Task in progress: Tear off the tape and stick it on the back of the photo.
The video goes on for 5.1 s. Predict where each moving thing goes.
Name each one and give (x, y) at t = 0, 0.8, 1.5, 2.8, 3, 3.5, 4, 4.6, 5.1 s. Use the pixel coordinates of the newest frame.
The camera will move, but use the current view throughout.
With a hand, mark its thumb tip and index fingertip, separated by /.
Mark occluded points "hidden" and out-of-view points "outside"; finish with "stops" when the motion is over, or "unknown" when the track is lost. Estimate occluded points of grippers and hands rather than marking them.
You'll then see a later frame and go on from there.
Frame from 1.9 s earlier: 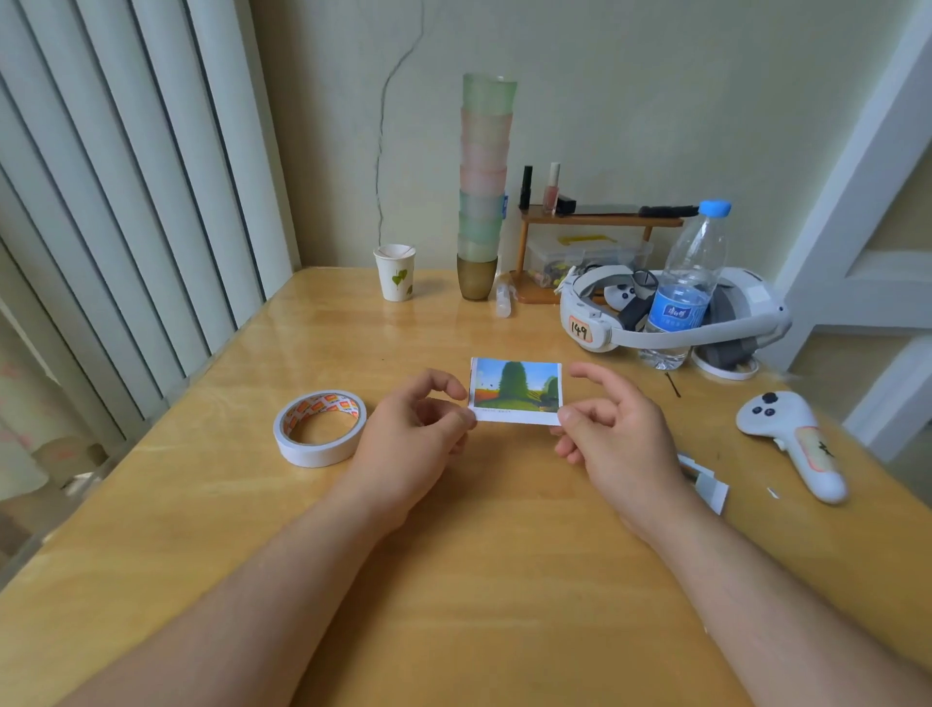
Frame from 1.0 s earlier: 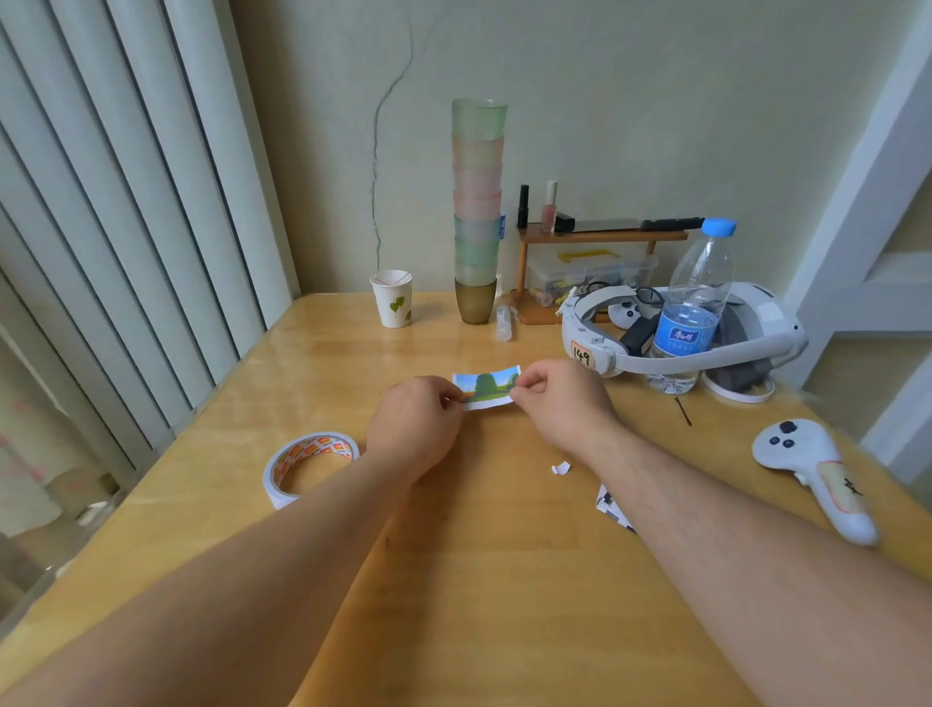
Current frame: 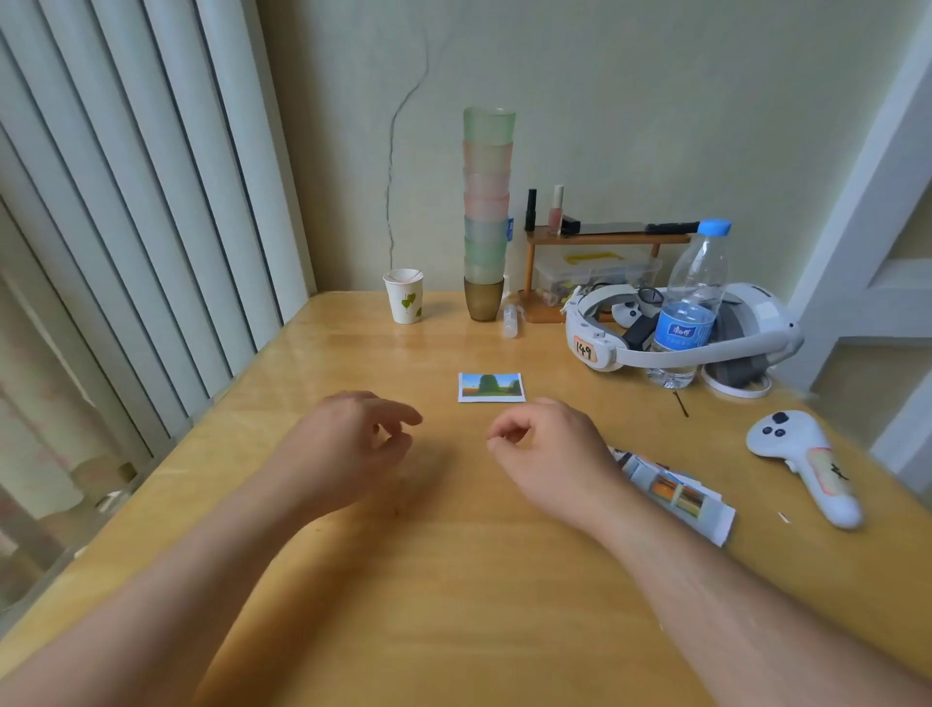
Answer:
roll of white double-sided tape: (366, 448) (441, 446) (443, 434) (433, 473) (431, 474) (441, 485) (427, 480) (343, 421) (357, 452)
small piece of double-sided tape: hidden hidden hidden hidden hidden hidden (449, 444) (474, 450) (474, 461)
left hand: (406, 428)/(423, 418) (434, 481)/(442, 467) (435, 491)/(434, 483) (453, 472)/(452, 476) (455, 462)/(457, 472) (453, 441)/(454, 463) (434, 429)/(425, 440) (373, 434)/(337, 400) (370, 488)/(358, 449)
right hand: (496, 438)/(488, 441) (473, 464)/(463, 415) (471, 455)/(476, 452) (473, 464)/(471, 472) (478, 457)/(473, 467) (486, 446)/(474, 459) (474, 446)/(468, 459) (477, 447)/(478, 456) (476, 457)/(478, 463)

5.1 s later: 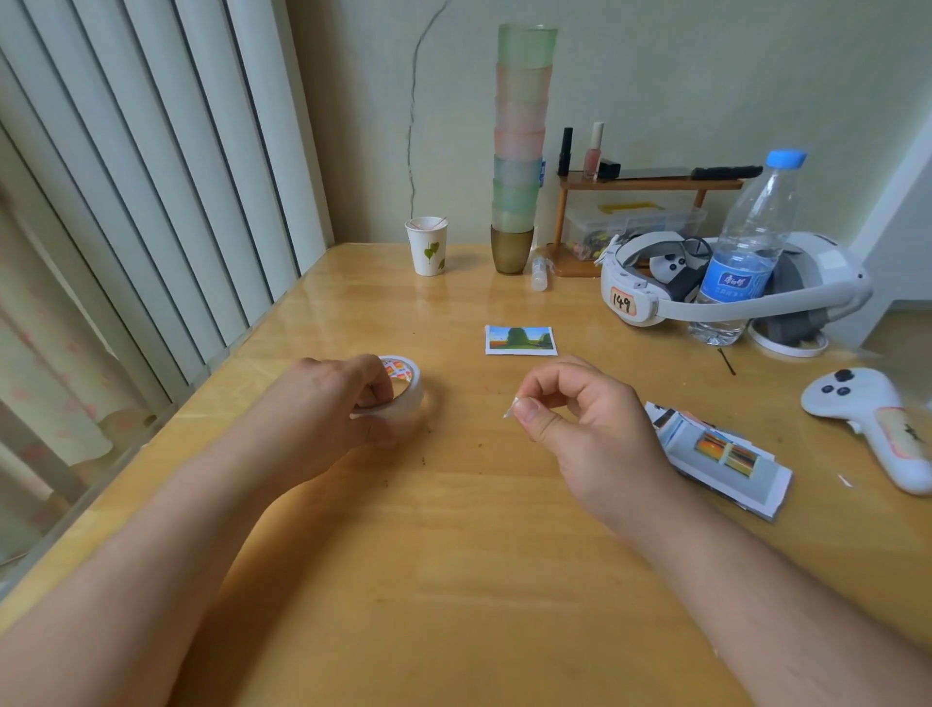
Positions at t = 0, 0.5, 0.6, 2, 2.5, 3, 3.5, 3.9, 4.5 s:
small piece of double-sided tape: (511, 408) (523, 392) (537, 378) (538, 371) (553, 363) stops
left hand: (396, 437)/(383, 397) (461, 412)/(453, 388) (518, 409)/(519, 370) (495, 359)/(549, 378) (472, 333)/(569, 370) (563, 407)/(580, 368) (550, 407)/(572, 366) (560, 415)/(576, 368) (562, 418)/(578, 367)
right hand: (512, 405)/(517, 411) (521, 392)/(527, 390) (543, 378)/(539, 374) (555, 369)/(550, 346) (565, 362)/(567, 356) (571, 357)/(564, 352) (570, 364)/(565, 357) (577, 362)/(570, 360) (573, 365)/(569, 370)

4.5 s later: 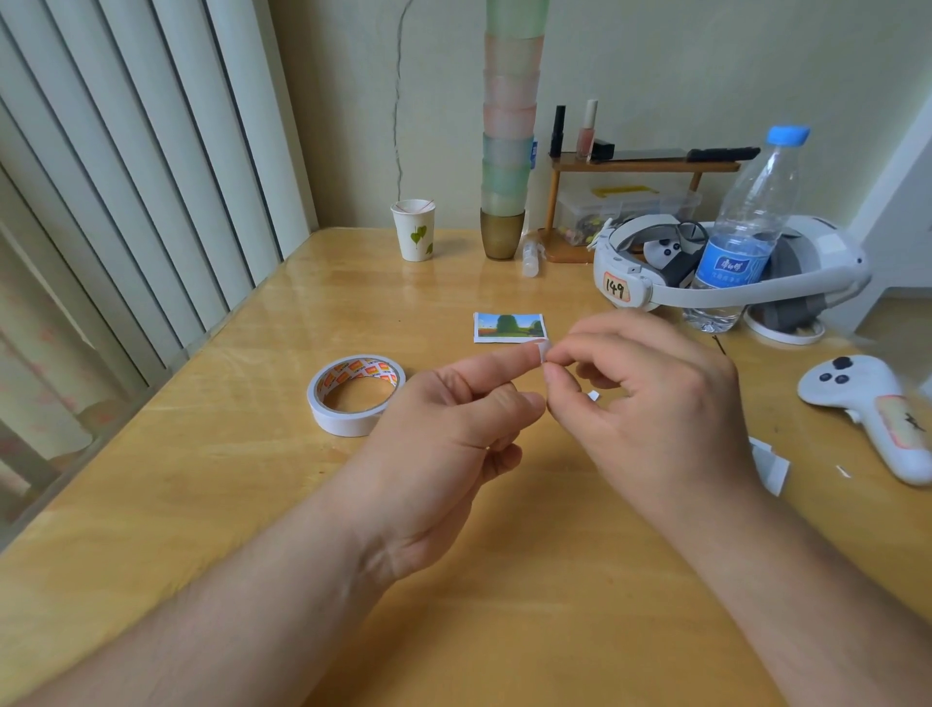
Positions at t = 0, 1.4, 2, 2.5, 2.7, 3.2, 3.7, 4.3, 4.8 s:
left hand: (551, 410)/(568, 355) (524, 381)/(555, 352) (530, 380)/(557, 360) (519, 378)/(546, 364) (520, 378)/(545, 359) (519, 374)/(545, 357) (525, 370)/(548, 348) (517, 375)/(551, 365) (519, 368)/(540, 357)
right hand: (564, 353)/(559, 358) (541, 366)/(541, 374) (547, 369)/(544, 376) (539, 376)/(539, 385) (546, 374)/(544, 382) (549, 357)/(547, 363) (559, 357)/(557, 367) (546, 365)/(539, 370) (545, 365)/(538, 370)

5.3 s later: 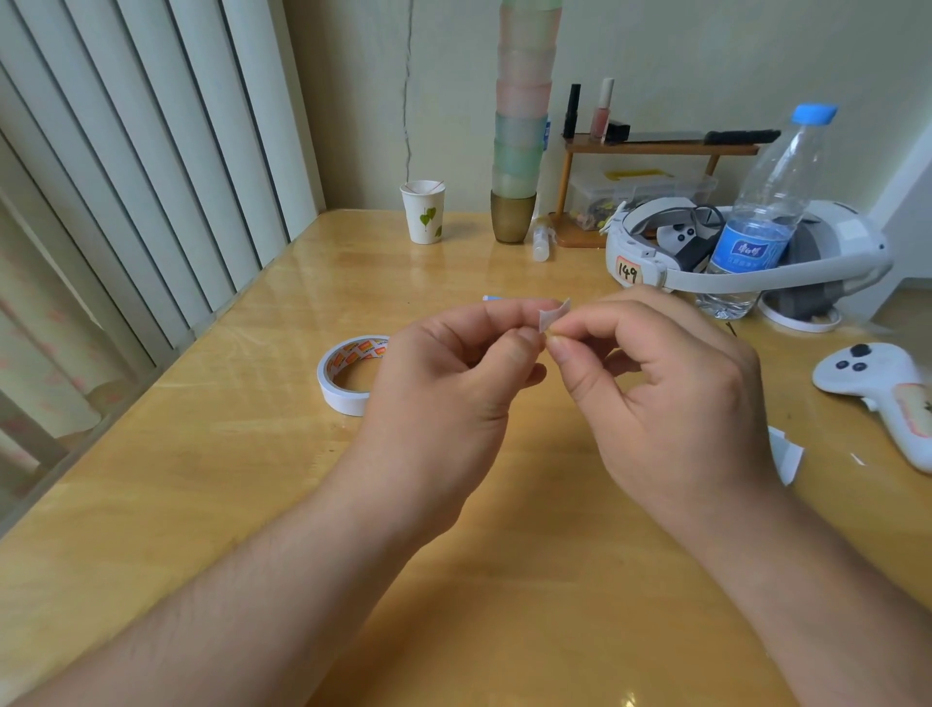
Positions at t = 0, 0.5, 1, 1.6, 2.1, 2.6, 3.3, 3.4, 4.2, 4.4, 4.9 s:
small piece of double-sided tape: (552, 316) (558, 314) (576, 306) (560, 315) (572, 315) (562, 325) (578, 325) (577, 327) (575, 340) (570, 336) (557, 340)
left hand: (524, 336)/(556, 320) (532, 333)/(560, 305) (552, 342)/(564, 314) (544, 345)/(562, 323) (541, 352)/(570, 321) (542, 357)/(569, 340) (537, 355)/(575, 329) (535, 357)/(576, 328) (557, 350)/(577, 360) (558, 343)/(569, 359) (535, 347)/(566, 366)
right hand: (571, 327)/(561, 331) (562, 329)/(556, 327) (569, 329)/(564, 339) (566, 331)/(556, 329) (569, 332)/(560, 345) (572, 330)/(556, 343) (565, 344)/(559, 358) (561, 344)/(560, 355) (563, 356)/(572, 361) (551, 358)/(565, 368) (553, 359)/(545, 367)

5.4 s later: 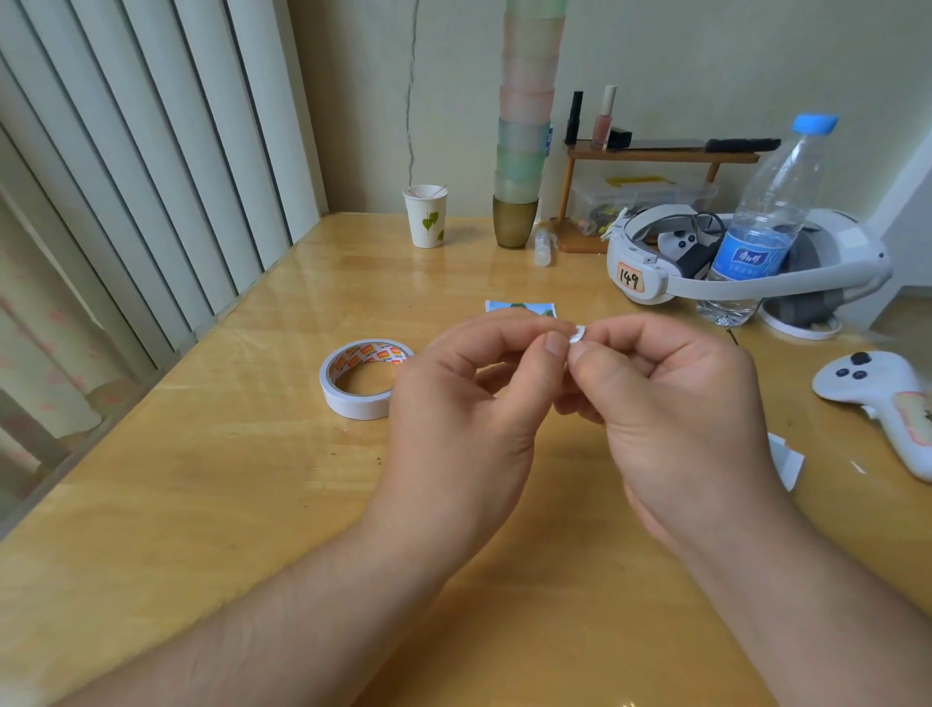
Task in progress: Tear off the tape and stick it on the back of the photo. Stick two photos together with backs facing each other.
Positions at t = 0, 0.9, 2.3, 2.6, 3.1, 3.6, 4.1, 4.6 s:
orange sunset window photo: (779, 456) (779, 456) (779, 456) (795, 442) (858, 465) (730, 380) (689, 356) (719, 359)
small piece of double-sided tape: (574, 334) (557, 357) (533, 334) (563, 349) (578, 354) (547, 302) hidden hidden
white tape backing scrap: (578, 334) (570, 366) (592, 344) stops
left hand: (551, 351)/(572, 357) (466, 327)/(574, 366) (476, 314)/(547, 334) (507, 323)/(576, 351) (520, 325)/(593, 360) (575, 370)/(566, 309) (543, 381)/(560, 308) (562, 401)/(586, 352)
right hand: (565, 350)/(554, 351) (570, 371)/(572, 383) (673, 343)/(631, 351) (701, 448)/(719, 411) (757, 444)/(766, 391) (614, 376)/(616, 344) (595, 365)/(581, 352) (618, 362)/(592, 344)

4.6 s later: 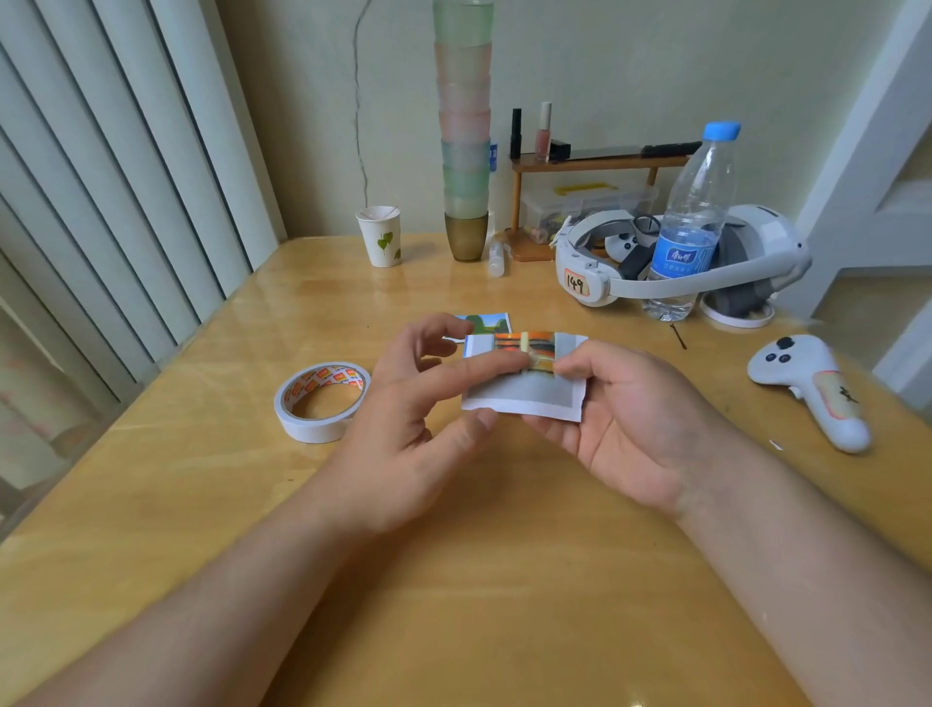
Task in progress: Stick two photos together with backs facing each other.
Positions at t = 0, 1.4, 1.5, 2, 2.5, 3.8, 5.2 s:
orange sunset window photo: (524, 375) (514, 394) (514, 395) (524, 393) (523, 403) (520, 410) (510, 408)
dark building photo: hidden hidden hidden hidden hidden (705, 439) (558, 429)
left hand: (494, 409)/(516, 361) (499, 382)/(482, 331) (504, 388)/(482, 336) (489, 391)/(517, 372) (478, 380)/(493, 387) (476, 387)/(499, 393) (508, 406)/(542, 405)
right hand: (550, 367)/(525, 353) (522, 383)/(507, 371) (520, 387)/(505, 373) (546, 379)/(506, 370) (549, 387)/(568, 416) (671, 415)/(685, 401) (531, 384)/(544, 394)

